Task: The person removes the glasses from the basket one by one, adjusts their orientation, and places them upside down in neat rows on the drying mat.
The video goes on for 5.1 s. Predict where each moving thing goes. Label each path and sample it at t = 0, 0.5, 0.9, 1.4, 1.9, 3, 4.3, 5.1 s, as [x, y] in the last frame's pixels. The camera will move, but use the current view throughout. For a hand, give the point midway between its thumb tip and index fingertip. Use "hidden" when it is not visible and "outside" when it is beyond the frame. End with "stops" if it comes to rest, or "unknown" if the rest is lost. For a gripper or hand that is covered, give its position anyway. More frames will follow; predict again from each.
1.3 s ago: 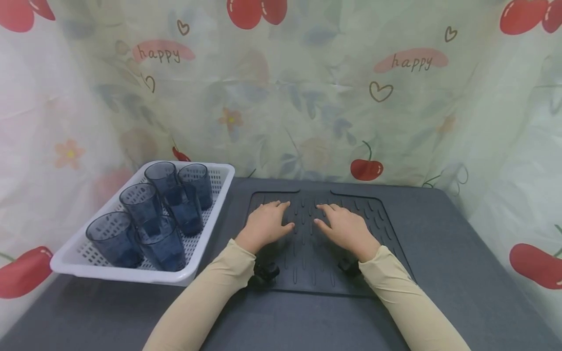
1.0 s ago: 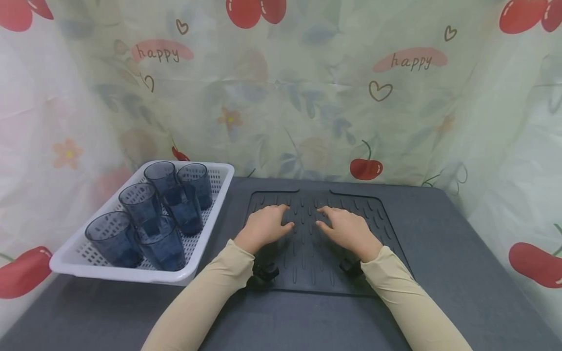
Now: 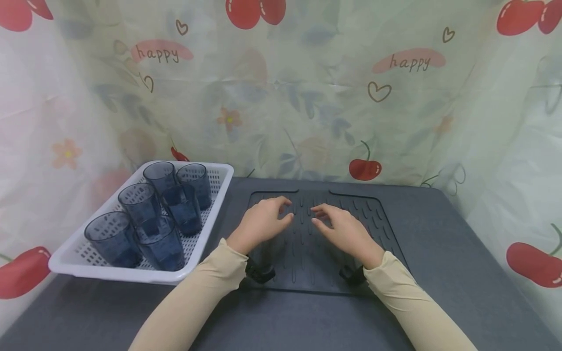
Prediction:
left hand: [293, 209] [295, 203] [267, 186] [205, 171] [157, 175] [120, 209] [128, 218] [129, 221]
right hand: [309, 215] [307, 214] [304, 221] [304, 224] [304, 225] [315, 232] [318, 239] [318, 239]

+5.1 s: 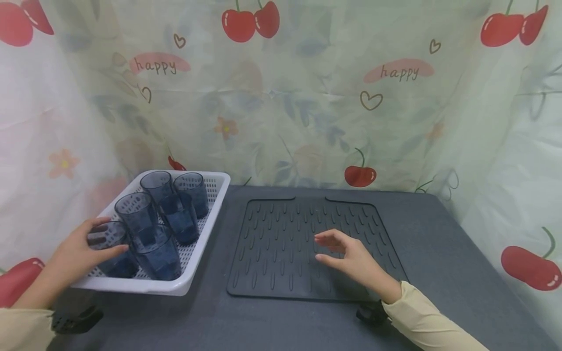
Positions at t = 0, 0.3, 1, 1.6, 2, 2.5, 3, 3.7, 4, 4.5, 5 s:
blue translucent glass: [112, 250] [112, 250] [115, 250] [110, 241] [99, 225] [109, 193] [148, 173] [184, 184] [195, 190] [229, 202] [258, 214]
left hand: [125, 229] [127, 230] [127, 230] [117, 220] [103, 204] [92, 174] [118, 161] [174, 174] [191, 179] [221, 193] [248, 204]
right hand: [314, 244] [315, 244] [314, 243] [314, 243] [313, 243] [315, 243] [314, 236] [313, 225] [313, 221] [311, 216] [302, 218]

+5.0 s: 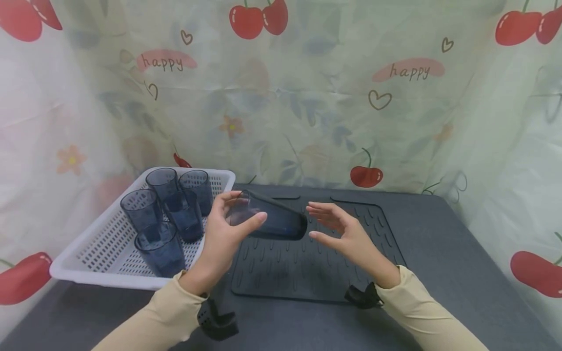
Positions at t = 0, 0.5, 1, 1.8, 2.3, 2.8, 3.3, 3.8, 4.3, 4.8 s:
blue translucent glass: [267, 216] [277, 219] [281, 220] [283, 222] [289, 228] [296, 233] [309, 231] [312, 228] [322, 212] [334, 190]
left hand: [254, 204] [264, 205] [269, 206] [269, 208] [272, 220] [284, 234] [285, 238] [281, 265] stops
right hand: [308, 218] [301, 220] [299, 221] [295, 224] [304, 227] [315, 216] [318, 210] [318, 208] [324, 195] [335, 172]

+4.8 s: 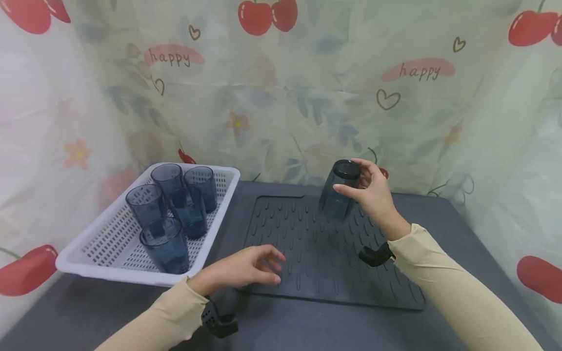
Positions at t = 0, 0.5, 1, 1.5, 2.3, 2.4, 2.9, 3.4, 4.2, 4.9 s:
blue translucent glass: [340, 190] [355, 184] [367, 191] [373, 199] stops
left hand: [283, 266] [283, 265] [284, 267] [284, 266] [283, 266] [283, 265] [284, 266] [284, 264] [255, 208] [179, 174]
right hand: [341, 172] [355, 168] [367, 173] [373, 181] [374, 185] stops

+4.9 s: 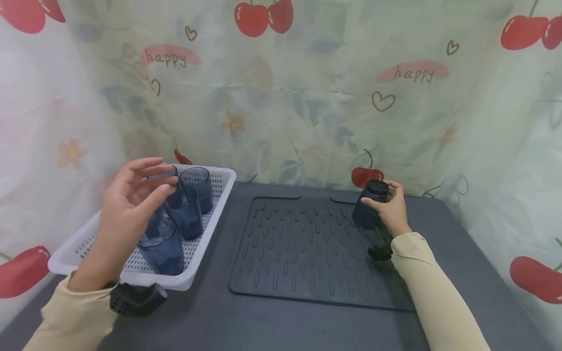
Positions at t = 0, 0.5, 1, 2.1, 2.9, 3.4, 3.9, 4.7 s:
left hand: [174, 174] [155, 199] [157, 211] unknown

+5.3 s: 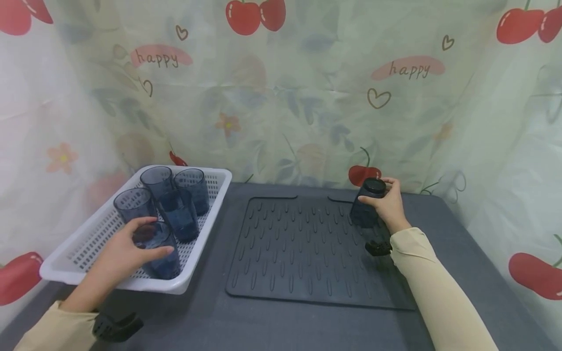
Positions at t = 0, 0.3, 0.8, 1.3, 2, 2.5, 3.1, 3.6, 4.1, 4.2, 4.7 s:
blue translucent glass: [158, 251] [159, 249] [152, 236] [143, 220] [159, 201] [192, 206] [241, 216] [262, 224] [271, 225] [272, 226] [277, 227]
left hand: [171, 231] [172, 227] [166, 212] [153, 198] [152, 187] [176, 193] [221, 204] [242, 212] [250, 213] [251, 213] [256, 216]
right hand: [369, 187] [369, 185] [374, 176] [376, 168] [366, 164] [353, 169] [338, 181] [325, 194] [312, 210] [309, 214] [300, 226]

